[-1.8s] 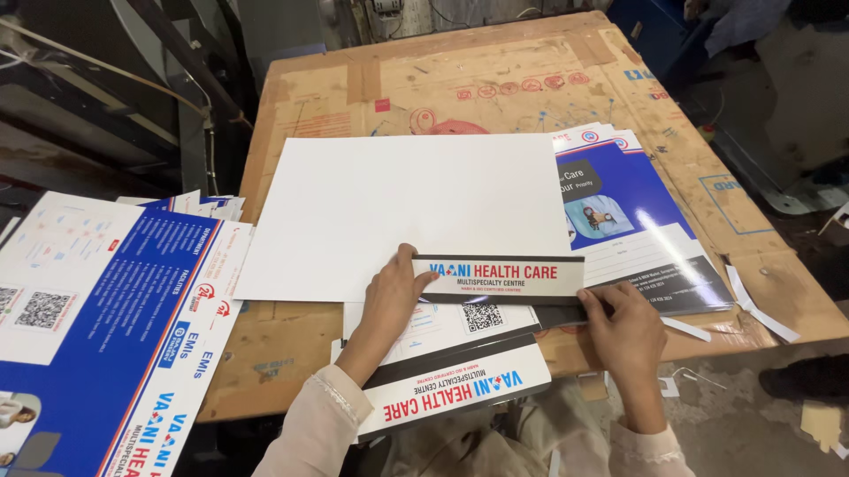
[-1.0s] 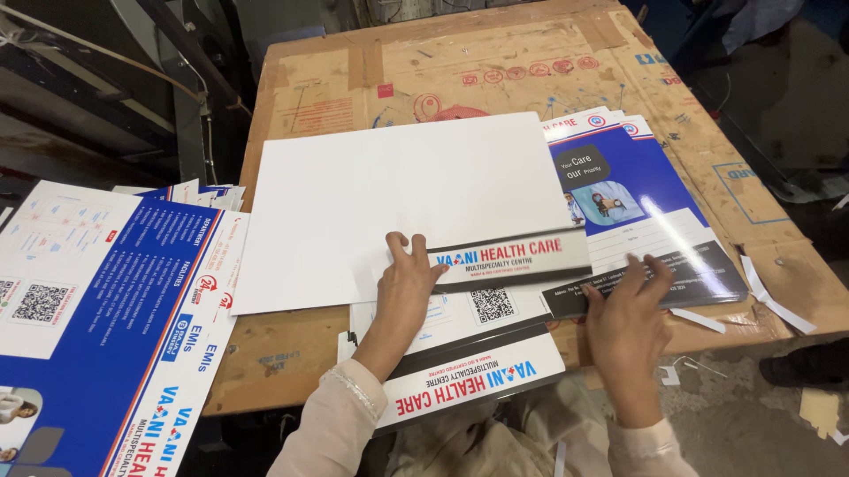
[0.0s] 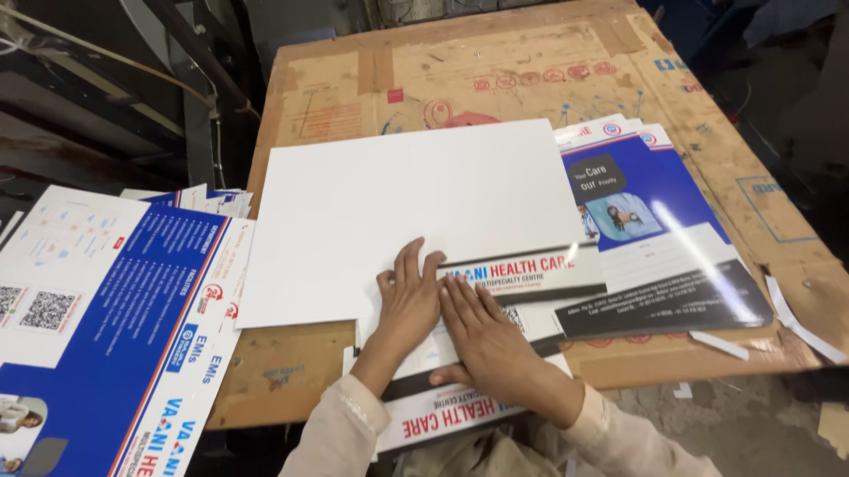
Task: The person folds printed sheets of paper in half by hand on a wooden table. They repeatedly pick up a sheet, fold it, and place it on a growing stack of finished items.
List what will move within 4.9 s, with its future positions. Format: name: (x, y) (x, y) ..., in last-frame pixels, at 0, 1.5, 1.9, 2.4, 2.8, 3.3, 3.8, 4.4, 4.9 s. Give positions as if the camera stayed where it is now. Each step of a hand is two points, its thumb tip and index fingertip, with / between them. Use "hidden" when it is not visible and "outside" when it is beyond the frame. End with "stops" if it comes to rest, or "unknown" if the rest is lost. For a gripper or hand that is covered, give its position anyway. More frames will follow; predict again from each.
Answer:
printed folder sheet: (418, 220) (444, 222) (475, 318) (51, 390) (44, 406) stops
printed folder sheet: (637, 238) (637, 238) (637, 238) (518, 256) (530, 261) (557, 145) (524, 238) (407, 230) (429, 192)
left hand: (441, 285)/(441, 255) (415, 313)/(370, 254) (171, 387)/(56, 313) outside outside (561, 327)/(561, 260) (478, 348)/(480, 319) (473, 306)/(471, 304) (497, 243)/(487, 207)
right hand: (437, 376)/(452, 294) (622, 298)/(600, 274) unknown

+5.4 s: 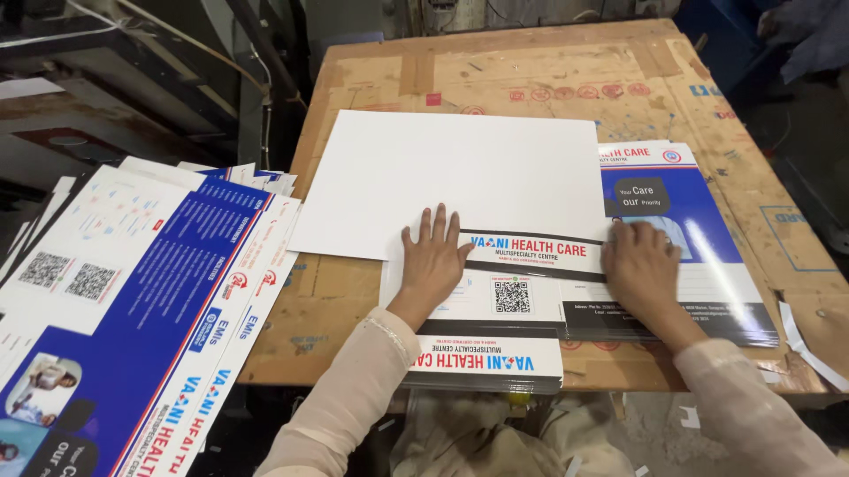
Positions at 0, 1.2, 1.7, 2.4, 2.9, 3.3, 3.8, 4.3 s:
printed folder sheet: (454, 189) (549, 186) (558, 176) (540, 176) (540, 171) (538, 174) (533, 170) (530, 171)
left hand: (471, 245)/(455, 214) (489, 308)/(487, 296) (488, 323)/(478, 271) (498, 294)/(505, 275) (492, 296)/(500, 289) stops
right hand: (607, 252)/(616, 231) (503, 306)/(504, 300) (512, 315)/(512, 283) (512, 293)/(507, 280) (509, 291)/(510, 289) (507, 290)/(504, 286) (508, 290)/(504, 278) (498, 299)/(507, 290)

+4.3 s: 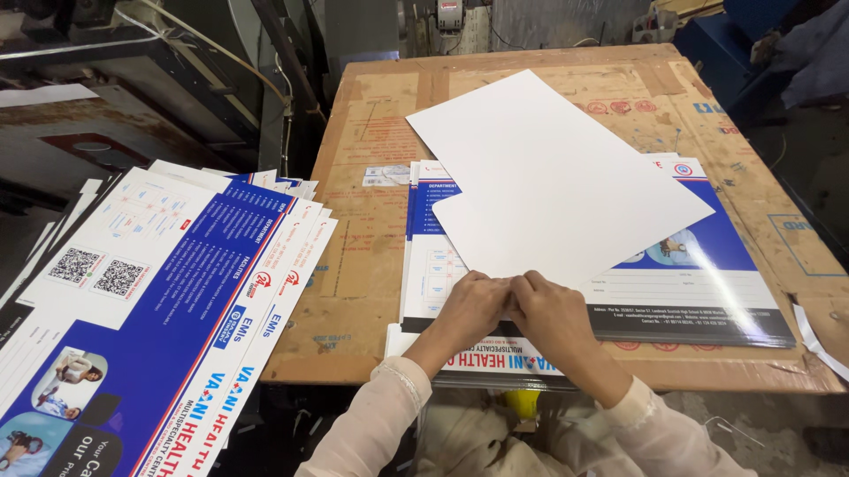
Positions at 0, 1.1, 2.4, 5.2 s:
printed folder sheet: (544, 179) (500, 199) (438, 213) (100, 357)
left hand: (507, 300)/(512, 292) (570, 315)/(563, 316) (478, 266)/(469, 235) (76, 433)/outside
right hand: (512, 302)/(522, 293) (584, 323)/(591, 314) (482, 332)/(508, 263) (535, 412)/(510, 318)

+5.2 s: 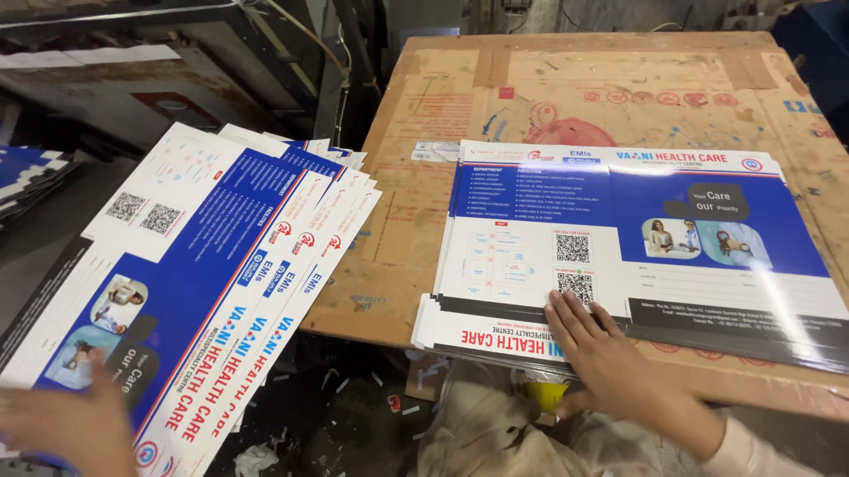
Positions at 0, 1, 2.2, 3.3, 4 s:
printed folder sheet: (166, 291) (180, 259) stops
printed folder sheet: (620, 245) (720, 120) (562, 182) (545, 185) (665, 167)
left hand: (144, 353)/(37, 372) (637, 345)/(614, 260) (576, 276)/(580, 255) (577, 222)/(567, 195) (565, 258)/(576, 216)
right hand: (564, 403)/(550, 306) (777, 243)/(738, 247) (639, 281)/(634, 276) (696, 264)/(703, 242) (646, 274)/(636, 272)

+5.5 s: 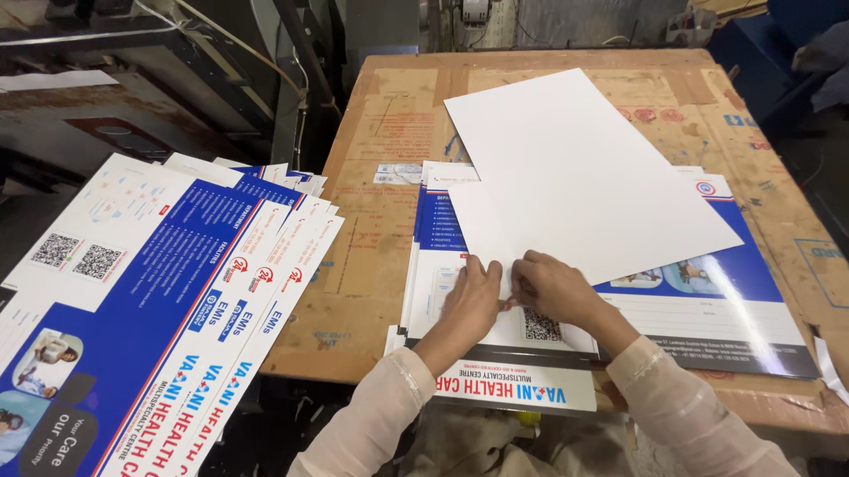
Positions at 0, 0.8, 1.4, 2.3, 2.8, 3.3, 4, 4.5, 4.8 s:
printed folder sheet: (577, 186) (577, 184) (578, 185) (572, 185) (534, 197) (527, 212) (523, 201) (501, 206) (501, 203)
left hand: (509, 305)/(494, 277) (517, 299)/(525, 284) (531, 306)/(535, 301) (524, 303)/(528, 297) (559, 322)/(561, 322) (600, 349)/(604, 350) (502, 274)/(487, 234) (492, 262)/(474, 264) (498, 266)/(480, 253)
right hand: (515, 298)/(524, 286) (553, 290)/(557, 285) (547, 302)/(546, 295) (551, 303)/(555, 292) (794, 473)/(816, 456) (668, 399)/(678, 385) (662, 332)/(665, 330) (652, 325)/(664, 330) (648, 321)/(678, 317)

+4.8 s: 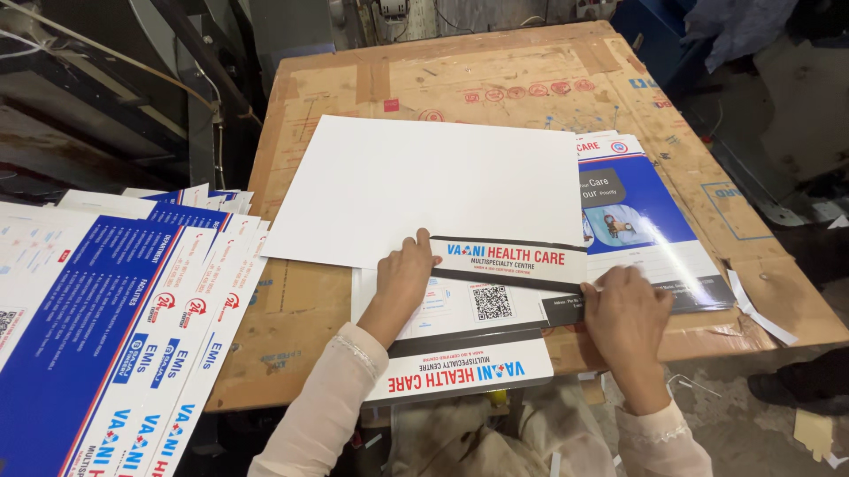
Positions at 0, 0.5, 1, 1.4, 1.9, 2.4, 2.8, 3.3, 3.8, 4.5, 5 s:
printed folder sheet: (431, 196) (439, 185) (436, 182) (444, 186) (441, 187) (468, 230) (487, 252) (303, 319) outside outside outside
printed folder sheet: (610, 238) (610, 238) (610, 238) (610, 238) (610, 238) (610, 238) (610, 238) (610, 238) (610, 238) (577, 137) (461, 230)
left hand: (440, 257)/(420, 248) (438, 261)/(416, 247) (484, 275)/(494, 245) (471, 278)/(477, 247) (470, 269)/(474, 239) (465, 340)/(465, 271) (372, 310)/(333, 252) (175, 372)/(156, 348) outside (525, 358)/(489, 270) (467, 290)/(502, 274)
right hand: (582, 285)/(607, 277) (431, 344)/(471, 270) (502, 323)/(554, 261) (428, 332)/(448, 231) (554, 240)/(578, 195) (550, 377)/(557, 330) (602, 362)/(579, 319) (643, 217)/(661, 153) (506, 389)/(462, 309) (662, 221)/(652, 190) (561, 358)/(558, 305)

